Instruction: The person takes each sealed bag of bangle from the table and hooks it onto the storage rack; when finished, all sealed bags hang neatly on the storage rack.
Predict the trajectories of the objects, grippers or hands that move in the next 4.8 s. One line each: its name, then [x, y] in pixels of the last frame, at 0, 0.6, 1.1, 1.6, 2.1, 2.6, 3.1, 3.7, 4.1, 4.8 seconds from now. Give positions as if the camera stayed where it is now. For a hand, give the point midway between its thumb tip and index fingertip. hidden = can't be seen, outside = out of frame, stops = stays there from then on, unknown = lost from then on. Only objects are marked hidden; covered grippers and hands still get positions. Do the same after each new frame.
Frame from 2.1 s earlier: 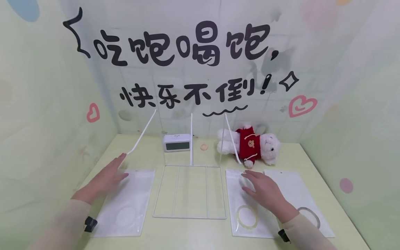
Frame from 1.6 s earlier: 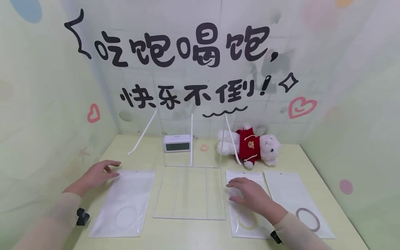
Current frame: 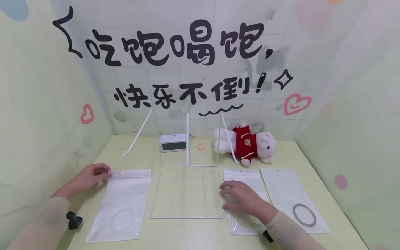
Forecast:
sealed bag with white bangle: [121, 204] [124, 201] [128, 198] [125, 195] [122, 182] [116, 177] [120, 171] [132, 155] [139, 145] [145, 143]
left hand: [111, 174] [110, 167] [110, 165] [100, 167] [90, 158] [82, 147] [88, 141] [104, 129] [114, 119] [115, 120]

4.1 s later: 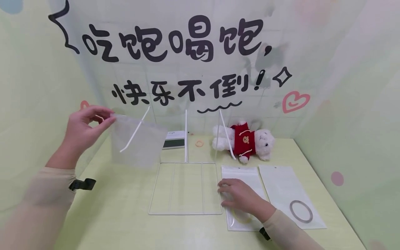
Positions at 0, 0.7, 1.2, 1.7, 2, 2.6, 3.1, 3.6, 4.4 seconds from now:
left hand: [111, 116] [113, 117] [115, 144] [137, 178] [147, 191] [153, 204] stops
right hand: [222, 200] [222, 199] [222, 199] [222, 199] [222, 199] [222, 198] [224, 196] [242, 177] [253, 170]

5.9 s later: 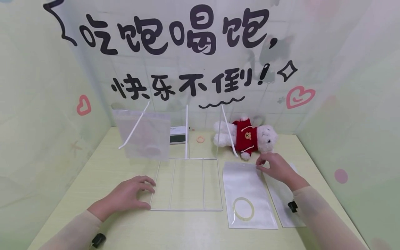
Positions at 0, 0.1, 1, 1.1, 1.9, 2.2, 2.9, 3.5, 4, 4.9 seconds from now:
sealed bag with yellow bangle: [248, 194] [248, 194] [244, 197] [244, 197] [236, 196] [226, 189] [208, 183] [201, 174] [201, 167] [197, 142]
right hand: [259, 168] [258, 169] [255, 168] [255, 168] [251, 170] [247, 170] [217, 155] [208, 149] [208, 142] [206, 118]

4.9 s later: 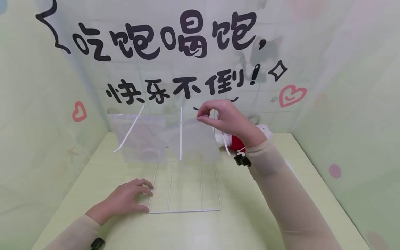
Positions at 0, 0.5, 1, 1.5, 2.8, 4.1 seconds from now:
sealed bag with dark brown bangle: [268, 200] [268, 200] [268, 200] [268, 200] [268, 200] [281, 186]
right hand: [199, 119] [216, 116] [250, 145] [275, 155] [287, 164] [296, 164]

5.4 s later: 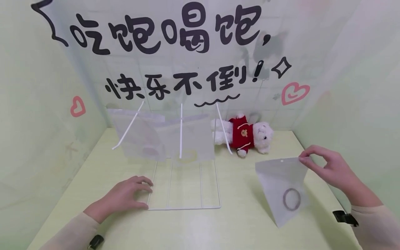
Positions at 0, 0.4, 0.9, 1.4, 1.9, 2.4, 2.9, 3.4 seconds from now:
sealed bag with dark brown bangle: [283, 187] [275, 183] [260, 173] [245, 178] [239, 173] [234, 162] [232, 146] [226, 139]
right hand: [304, 161] [302, 159] [281, 156] [265, 156] [258, 150] [249, 138] [242, 122] [240, 116]

